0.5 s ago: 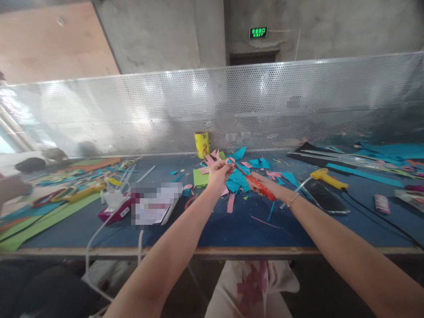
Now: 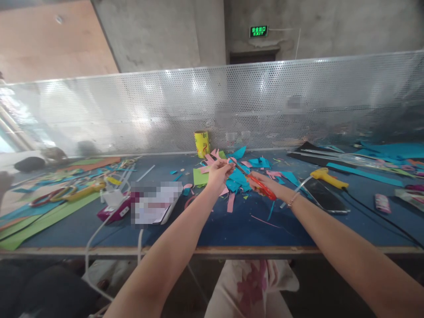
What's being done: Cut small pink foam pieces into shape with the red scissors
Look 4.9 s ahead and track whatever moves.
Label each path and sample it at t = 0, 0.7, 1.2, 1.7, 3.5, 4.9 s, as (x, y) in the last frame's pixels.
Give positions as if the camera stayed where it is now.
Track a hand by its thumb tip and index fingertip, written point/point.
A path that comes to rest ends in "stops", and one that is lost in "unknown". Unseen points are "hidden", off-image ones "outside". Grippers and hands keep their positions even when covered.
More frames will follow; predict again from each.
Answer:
red-handled scissors: (252, 180) (252, 179) (253, 179) hidden (261, 163) hidden
small pink foam ring: (232, 162) (232, 162) (233, 161) (234, 161) (243, 169) (244, 173)
left hand: (234, 164)/(227, 164) (234, 165)/(229, 165) (233, 163)/(229, 164) (231, 164)/(230, 163) (249, 174)/(245, 175) (250, 172)/(247, 178)

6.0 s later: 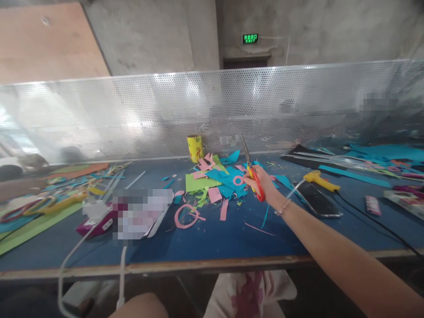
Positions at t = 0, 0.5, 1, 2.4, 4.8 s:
red-handled scissors: (252, 171) (251, 172) (255, 168) (254, 177) (250, 183)
small pink foam ring: (238, 180) (238, 181) (242, 174) (230, 173) (229, 168)
right hand: (241, 179)/(248, 174) (241, 179)/(246, 173) (242, 176)/(250, 172) (243, 178)/(253, 179) (240, 188)/(248, 189)

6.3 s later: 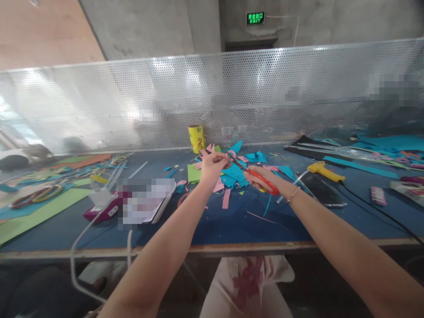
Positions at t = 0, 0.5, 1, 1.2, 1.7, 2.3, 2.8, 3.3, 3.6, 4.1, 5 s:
red-handled scissors: (252, 172) (252, 172) (251, 173) (250, 172) (260, 172) (258, 161) (255, 161) (254, 175) stops
small pink foam ring: (231, 155) (232, 155) (232, 154) (231, 155) (227, 152) (242, 168) (241, 168) (228, 161) (229, 159) stops
left hand: (231, 157)/(227, 158) (229, 157)/(228, 157) (228, 158)/(228, 158) (227, 158)/(228, 158) (227, 155)/(224, 157) (249, 170)/(244, 171) (247, 169)/(242, 170) (234, 161)/(228, 163) (233, 159)/(227, 159) (236, 159)/(231, 161) (236, 158)/(232, 160)
right hand: (243, 171)/(251, 179) (241, 172)/(251, 179) (239, 177)/(252, 180) (239, 176)/(251, 180) (242, 168)/(250, 171) (244, 166)/(253, 163) (242, 168)/(251, 165) (241, 175)/(250, 173) (241, 175)/(248, 176) stops

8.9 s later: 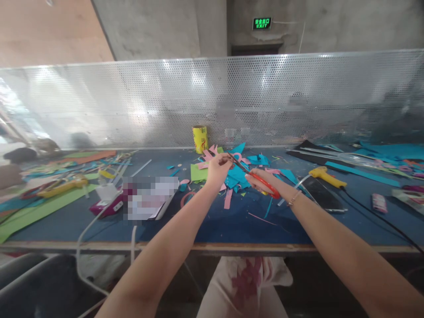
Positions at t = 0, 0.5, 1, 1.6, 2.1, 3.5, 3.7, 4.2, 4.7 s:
red-handled scissors: (254, 175) (254, 175) (258, 166) (258, 166) (257, 175) stops
small pink foam ring: (237, 157) (233, 154) (245, 163) (244, 174) (231, 158) stops
left hand: (232, 162)/(233, 160) (229, 158)/(230, 156) (243, 169)/(239, 168) (252, 175)/(245, 175) (235, 159)/(228, 162) stops
right hand: (242, 177)/(253, 183) (242, 178)/(254, 185) (244, 167)/(253, 168) (243, 172)/(253, 168) (243, 174)/(251, 175) (243, 178)/(251, 179) stops

